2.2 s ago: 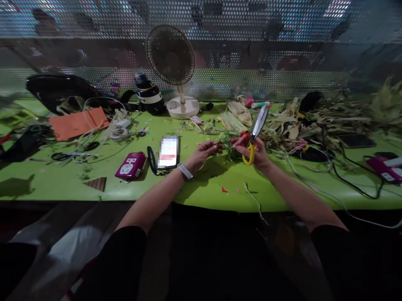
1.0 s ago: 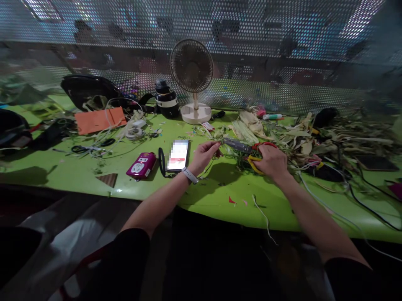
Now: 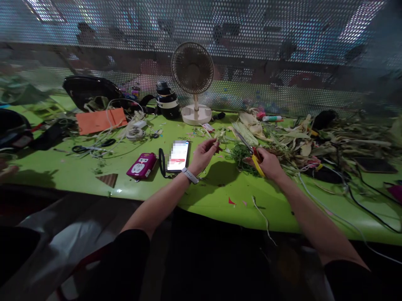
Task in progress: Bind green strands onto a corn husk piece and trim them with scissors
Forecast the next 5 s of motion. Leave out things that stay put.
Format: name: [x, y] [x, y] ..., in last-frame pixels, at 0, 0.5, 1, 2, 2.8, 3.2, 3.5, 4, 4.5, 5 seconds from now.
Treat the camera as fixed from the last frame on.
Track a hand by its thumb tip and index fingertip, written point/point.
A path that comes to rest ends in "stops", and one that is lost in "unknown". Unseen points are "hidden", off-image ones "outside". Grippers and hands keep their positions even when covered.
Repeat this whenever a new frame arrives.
scissors with red and yellow handles: [251, 151] [245, 164] [246, 164] [247, 165] [248, 165] [257, 153] [247, 161] [249, 167] stops
small corn husk piece with green strands: [217, 141] [218, 140] [219, 142] [221, 143] [220, 142] [219, 144] [221, 148] [233, 156] [237, 158] [231, 161]
left hand: [221, 144]/[220, 142] [220, 143]/[220, 142] [222, 145]/[222, 143] [223, 147]/[223, 145] [221, 147]/[221, 143] [220, 143]/[219, 142] [222, 144]/[219, 145] [233, 156]/[231, 156] [235, 164]/[236, 160] [230, 165]/[231, 164]
right hand: [245, 157]/[254, 159] [244, 167]/[245, 179] [247, 165]/[244, 179] [249, 161]/[242, 181] [248, 163]/[243, 181] [249, 156]/[252, 165] [249, 165]/[253, 162] [242, 159]/[239, 162] [240, 156]/[243, 161] [263, 144]/[261, 145]

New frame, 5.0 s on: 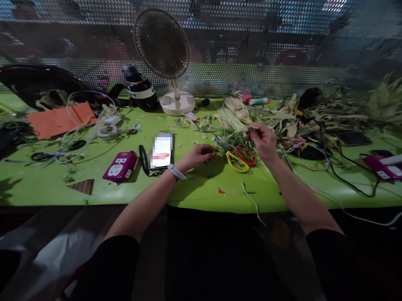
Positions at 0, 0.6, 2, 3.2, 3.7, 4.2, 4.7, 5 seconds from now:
small corn husk piece with green strands: [218, 151] [229, 145] [217, 143] [221, 150] [221, 153] stops
left hand: [217, 155]/[219, 154] [225, 150]/[227, 152] [218, 144]/[217, 143] [221, 151]/[218, 150] [222, 153]/[218, 152] stops
right hand: [248, 129]/[246, 131] [237, 142]/[234, 142] [214, 158]/[218, 162] [220, 155]/[225, 157] [220, 160]/[222, 160] [224, 161]/[225, 161] [224, 159]/[226, 160] [219, 163]/[221, 164]

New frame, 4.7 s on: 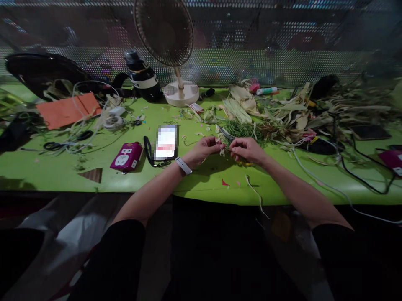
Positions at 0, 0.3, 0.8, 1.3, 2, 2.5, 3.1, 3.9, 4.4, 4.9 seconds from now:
scissors with red and yellow handles: [231, 139] [231, 139] [231, 139] [231, 139] [231, 139] [237, 146] [238, 145] [253, 127] [241, 143] [240, 141]
small corn husk piece with green strands: [225, 147] [224, 147] [224, 148] [222, 151] [223, 155] [215, 131] [205, 122] [201, 123] [203, 125] [205, 125]
left hand: [227, 147]/[221, 146] [228, 146]/[220, 146] [226, 147]/[220, 146] [223, 150]/[220, 148] [226, 150]/[225, 148] [216, 135]/[209, 124] [210, 130]/[202, 117] [205, 126]/[199, 120] [202, 128]/[205, 123] [205, 130]/[207, 125]
right hand: [228, 151]/[230, 152] [223, 155]/[225, 156] [224, 153]/[227, 155] [228, 153]/[230, 154] [229, 161]/[229, 163] [240, 149]/[241, 146] [242, 153]/[244, 143] [247, 136]/[257, 130] [236, 156]/[247, 143] [236, 150]/[247, 140]

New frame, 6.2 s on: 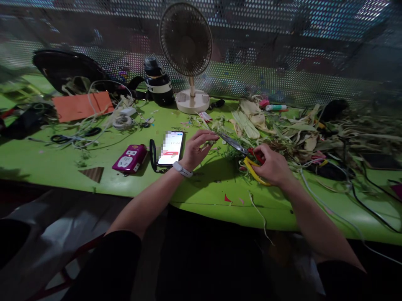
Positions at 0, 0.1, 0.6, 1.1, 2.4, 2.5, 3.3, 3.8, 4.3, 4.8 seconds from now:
scissors with red and yellow handles: [247, 156] [248, 155] [248, 155] [248, 157] [257, 161] stops
small corn husk piece with green strands: [215, 138] [216, 138] [220, 138] [220, 140] [228, 168] [227, 169] [235, 161] [234, 159] [231, 167] [233, 163]
left hand: [213, 143]/[218, 138] [213, 143]/[218, 139] [215, 146]/[221, 142] [215, 148]/[223, 144] [230, 175]/[231, 173] [229, 173]/[230, 172] [233, 165]/[234, 166] [234, 166]/[233, 170] [229, 172]/[222, 173] [231, 167]/[230, 173]
right hand: [242, 163]/[254, 156] [242, 163]/[254, 156] [242, 163]/[254, 156] [241, 165]/[253, 158] [240, 170]/[234, 172] [240, 173]/[235, 174] [241, 162]/[237, 162] [240, 164]/[237, 166] [234, 170]/[234, 172] [236, 167]/[236, 171]

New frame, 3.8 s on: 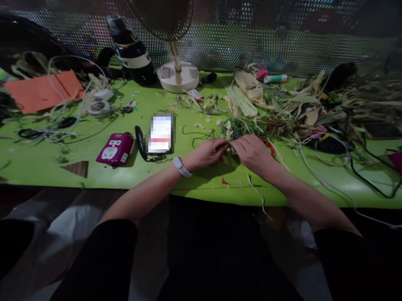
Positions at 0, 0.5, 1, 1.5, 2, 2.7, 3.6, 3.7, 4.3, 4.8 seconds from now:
scissors with red and yellow handles: [264, 144] [264, 144] [264, 144] [264, 144] [264, 144] [264, 144] [264, 144] [264, 144] [252, 139] [252, 133]
small corn husk piece with green strands: [229, 140] [227, 150] [228, 146] [228, 149] [228, 154] [227, 136] [226, 137] [221, 130] [215, 123] [208, 117]
left hand: [229, 148]/[229, 153] [224, 155]/[218, 157] [227, 150]/[226, 155] [224, 154]/[221, 158] [224, 159]/[221, 162] [229, 141]/[228, 134] [229, 141]/[229, 138] [225, 134]/[224, 131] [216, 123]/[215, 123] [210, 117]/[211, 117]
right hand: [236, 146]/[233, 148] [230, 152]/[230, 155] [232, 149]/[232, 153] [231, 152]/[231, 156] [232, 155]/[232, 159] [232, 152]/[230, 151] [252, 126]/[251, 129] [255, 140]/[257, 139] [248, 147]/[255, 141] [249, 147]/[250, 140]

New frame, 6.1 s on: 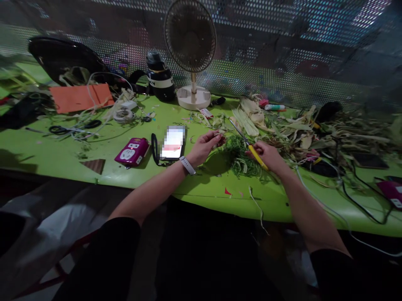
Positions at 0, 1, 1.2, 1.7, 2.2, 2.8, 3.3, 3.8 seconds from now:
scissors with red and yellow handles: [250, 147] [263, 154] stops
left hand: [224, 136]/[222, 134] [224, 139]/[223, 134] [224, 139]/[224, 136] [224, 138]/[223, 140] [224, 139]/[222, 137] [222, 139]/[220, 135] [223, 136]/[219, 137] [226, 138]/[220, 144]
right hand: [243, 152]/[255, 155] [226, 133]/[224, 133] [227, 135]/[224, 136] [227, 139]/[221, 138] [226, 140]/[223, 142] [224, 142]/[225, 138] [225, 145]/[223, 146] [222, 148]/[221, 148]

